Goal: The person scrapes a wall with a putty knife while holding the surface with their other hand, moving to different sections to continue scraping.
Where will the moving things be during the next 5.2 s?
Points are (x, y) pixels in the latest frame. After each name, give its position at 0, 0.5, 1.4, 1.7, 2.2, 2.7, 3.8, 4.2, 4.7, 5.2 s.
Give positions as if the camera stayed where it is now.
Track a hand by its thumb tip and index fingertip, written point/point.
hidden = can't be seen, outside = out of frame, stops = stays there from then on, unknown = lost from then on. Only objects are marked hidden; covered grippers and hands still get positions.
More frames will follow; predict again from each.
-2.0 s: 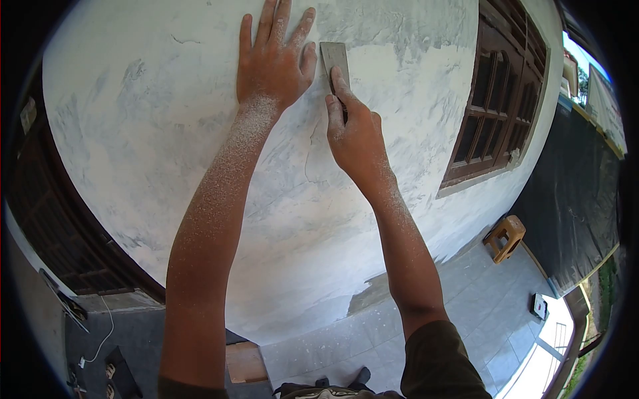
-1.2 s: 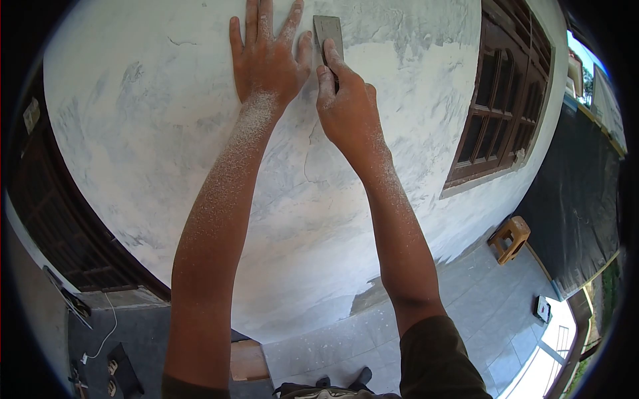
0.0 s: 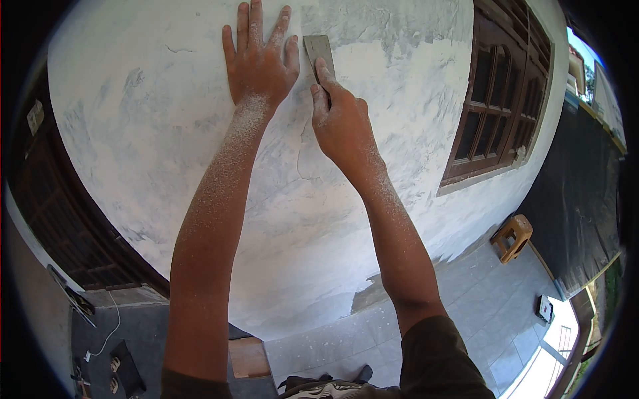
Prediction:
metal putty knife: (321, 69) (320, 48) (322, 62) (320, 48) (323, 64) (319, 46) (321, 58) (319, 44) (317, 36) (317, 35)
right hand: (316, 89)/(319, 70) (315, 67)/(319, 49) (322, 82)/(324, 59) (319, 66)/(321, 43) (320, 83)/(322, 58) (319, 67)/(321, 47) (317, 71)/(322, 49) (313, 59)/(320, 36) (310, 52)/(315, 31) (310, 53)/(313, 29)

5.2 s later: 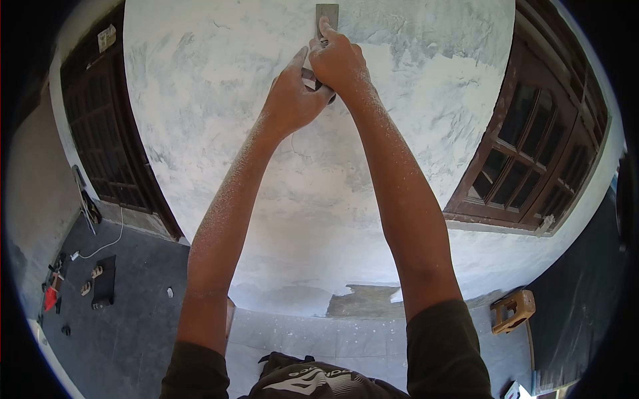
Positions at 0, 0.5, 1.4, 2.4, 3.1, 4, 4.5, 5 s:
left hand: (331, 84)/(315, 53) (325, 57)/(303, 36) (321, 61)/(309, 40) (324, 55)/(314, 49) (329, 51)/(320, 52) (326, 63)/(319, 60) (326, 51)/(316, 46) (325, 53)/(314, 53)
right hand: (312, 45)/(327, 27) (321, 39)/(321, 32) (368, 20)/outside (368, 25)/outside (366, 28)/outside stops

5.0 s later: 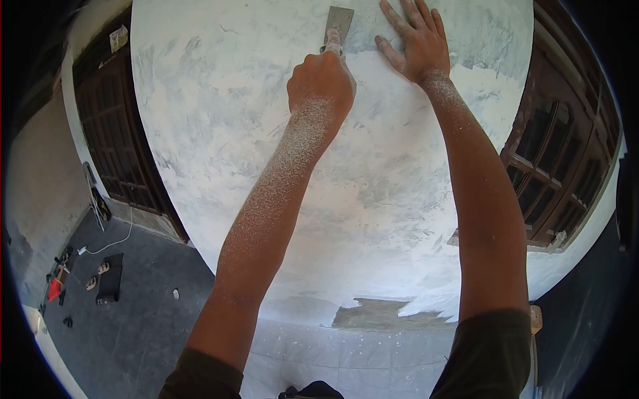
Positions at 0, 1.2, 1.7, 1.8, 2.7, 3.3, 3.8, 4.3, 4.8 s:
metal putty knife: (334, 33) (339, 41) (339, 23) (339, 25) (341, 34) (340, 30) (341, 33) (342, 17) (341, 33)
left hand: (338, 61)/(327, 61) (344, 70)/(332, 47) (342, 57)/(330, 37) (341, 62)/(331, 46) (341, 68)/(332, 62) (343, 59)/(331, 37) (341, 62)/(331, 48) (346, 51)/(334, 32) (346, 64)/(334, 44)

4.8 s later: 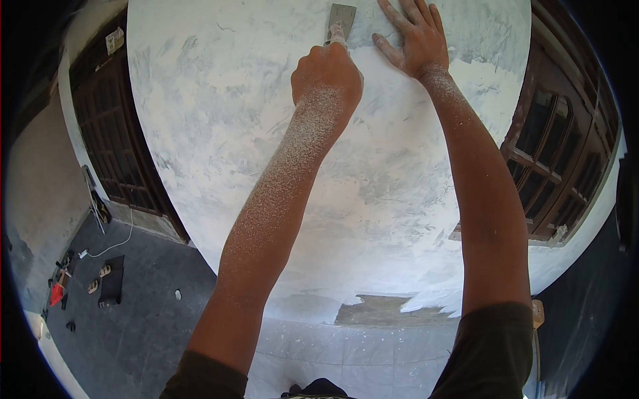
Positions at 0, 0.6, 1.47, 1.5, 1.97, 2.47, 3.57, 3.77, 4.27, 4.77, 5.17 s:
metal putty knife: (338, 29) (340, 12) (337, 14) (337, 21) (336, 32) (337, 13) (340, 18) (339, 18) (340, 31) (340, 6) (341, 24)
left hand: (344, 60)/(331, 40) (347, 45)/(335, 23) (344, 48)/(330, 27) (343, 51)/(328, 29) (342, 59)/(329, 36) (340, 50)/(330, 42) (345, 53)/(333, 31) (343, 53)/(332, 40) (343, 61)/(331, 49) (345, 44)/(333, 34) (344, 59)/(334, 45)

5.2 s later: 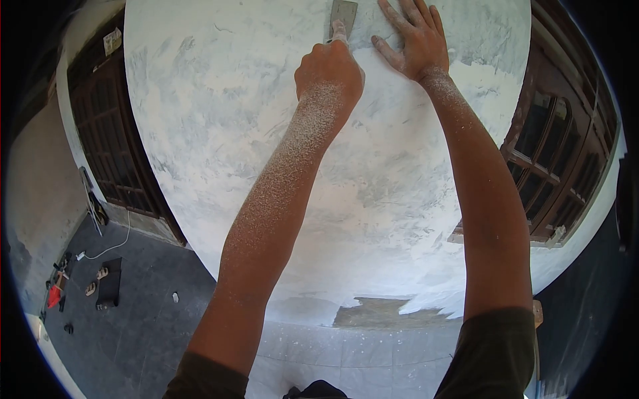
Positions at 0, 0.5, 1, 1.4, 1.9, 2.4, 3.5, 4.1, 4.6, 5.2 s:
metal putty knife: (340, 25) (338, 34) (339, 22) (341, 23) (341, 12) (340, 20) (340, 8) (340, 21) (338, 2) (340, 25)
left hand: (343, 61)/(333, 47) (340, 67)/(330, 60) (343, 57)/(330, 34) (346, 55)/(334, 30) (347, 47)/(335, 36) (348, 51)/(334, 24) (343, 44)/(331, 25) (344, 48)/(332, 21) (344, 35)/(330, 9) (347, 52)/(333, 25)

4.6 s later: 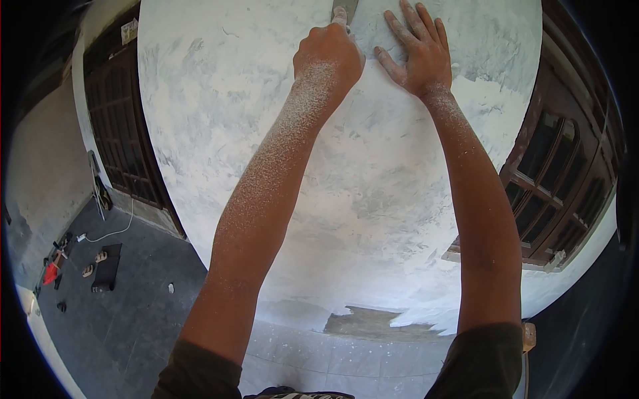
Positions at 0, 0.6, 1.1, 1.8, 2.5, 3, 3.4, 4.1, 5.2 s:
metal putty knife: (341, 12) (342, 35) (343, 20) (340, 28) (341, 31) (345, 6) (347, 6) (345, 15) (345, 22)
left hand: (345, 46)/(334, 18) (348, 63)/(336, 35) (350, 52)/(336, 26) (341, 60)/(332, 29) (346, 57)/(334, 31) (349, 39)/(338, 15) (348, 42)/(335, 14) (353, 46)/(337, 19) (352, 48)/(338, 21)

